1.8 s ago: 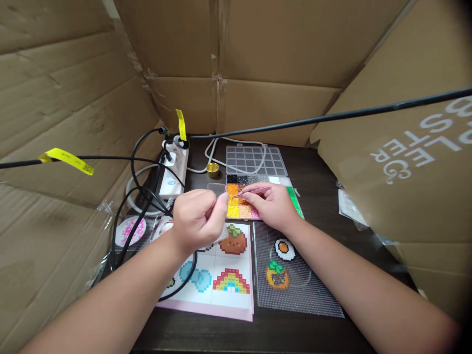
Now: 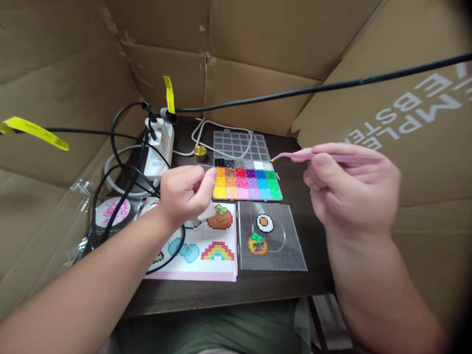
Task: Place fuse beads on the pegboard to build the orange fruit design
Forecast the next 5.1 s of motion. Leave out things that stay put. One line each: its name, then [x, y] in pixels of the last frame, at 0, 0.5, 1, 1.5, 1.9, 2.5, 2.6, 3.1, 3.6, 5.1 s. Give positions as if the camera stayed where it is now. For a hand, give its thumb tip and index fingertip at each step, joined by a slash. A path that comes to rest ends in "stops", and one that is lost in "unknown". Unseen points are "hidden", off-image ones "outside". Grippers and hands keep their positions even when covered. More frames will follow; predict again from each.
pink tweezers: [324, 156] [291, 248] [288, 253] [287, 252] [286, 252] [287, 252] [290, 249] [294, 177] [243, 174] [239, 175]
right hand: [310, 152]/[307, 152] [283, 246]/[276, 245] [277, 250]/[270, 250] [277, 250]/[271, 250] [276, 250]/[269, 249] [277, 250]/[271, 248] [280, 248]/[273, 247] [277, 178]/[271, 174] [233, 175]/[230, 176] [230, 175]/[227, 177]

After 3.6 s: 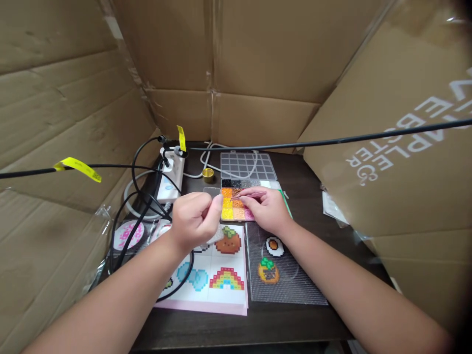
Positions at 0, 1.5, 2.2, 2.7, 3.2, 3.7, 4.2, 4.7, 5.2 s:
pink tweezers: [250, 196] [246, 197] [310, 219] [307, 281] [303, 281] [302, 281] [302, 280] [301, 280] [309, 280]
right hand: [240, 197]/[237, 198] [237, 197]/[235, 199] [295, 217]/[290, 212] [293, 277]/[285, 277] [289, 277]/[282, 277] [289, 277]/[282, 277] [289, 277]/[281, 275] [289, 277]/[282, 275] [298, 278]/[292, 275]

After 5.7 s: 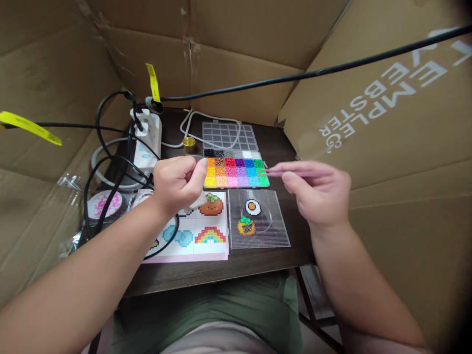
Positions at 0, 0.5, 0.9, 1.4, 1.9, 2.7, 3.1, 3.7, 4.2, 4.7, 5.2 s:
pink tweezers: [294, 172] [241, 166] [234, 164] [232, 166] [230, 166] [243, 157] [289, 197] [273, 226] [272, 227] [273, 228] [289, 206]
right hand: [279, 171]/[276, 168] [233, 165]/[228, 165] [224, 166]/[220, 166] [221, 168]/[217, 168] [221, 168]/[217, 168] [233, 155]/[232, 155] [277, 197]/[272, 194] [262, 225]/[255, 225] [261, 226]/[253, 226] [261, 226]/[255, 226] [277, 206]/[274, 202]

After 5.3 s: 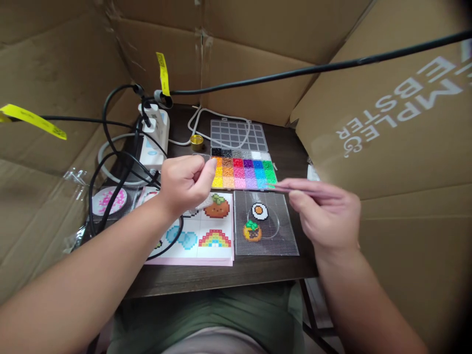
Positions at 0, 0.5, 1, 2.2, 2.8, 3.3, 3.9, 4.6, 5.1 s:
pink tweezers: [304, 192] [236, 155] [232, 162] [231, 164] [229, 162] [248, 149] [302, 222] [286, 238] [284, 236]
right hand: [287, 190]/[284, 184] [224, 154]/[224, 153] [223, 161]/[223, 162] [221, 164]/[222, 166] [220, 162]/[219, 163] [236, 149]/[233, 150] [291, 221]/[287, 220] [274, 235]/[267, 235] [271, 233]/[264, 232]

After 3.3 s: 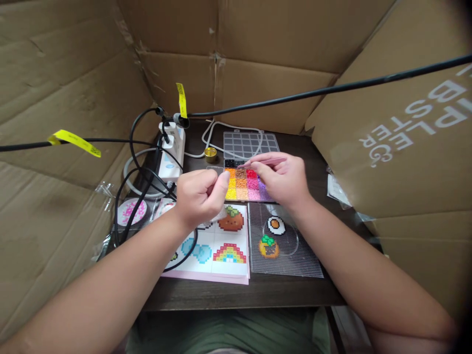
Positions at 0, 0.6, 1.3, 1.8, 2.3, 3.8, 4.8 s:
pink tweezers: [262, 162] [324, 241] [307, 257] [305, 256] [304, 256] [304, 257] [296, 172]
right hand: [250, 163]/[247, 163] [312, 239]/[308, 238] [292, 253]/[284, 253] [289, 251]/[281, 249] [288, 250]/[280, 248] [289, 251]/[281, 250] [282, 171]/[278, 167]

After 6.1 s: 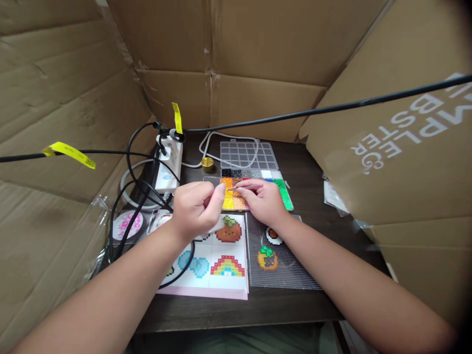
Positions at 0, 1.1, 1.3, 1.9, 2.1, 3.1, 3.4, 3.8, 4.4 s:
pink tweezers: [244, 188] [251, 184] [272, 176] [319, 267] [309, 269] [306, 273] [305, 272] [326, 257] [249, 184]
right hand: [237, 188]/[234, 188] [241, 183]/[239, 184] [258, 175]/[255, 176] [304, 262]/[298, 259] [294, 263]/[286, 260] [290, 265]/[281, 264] [289, 266]/[281, 263] [311, 251]/[305, 248] [240, 185]/[237, 185]

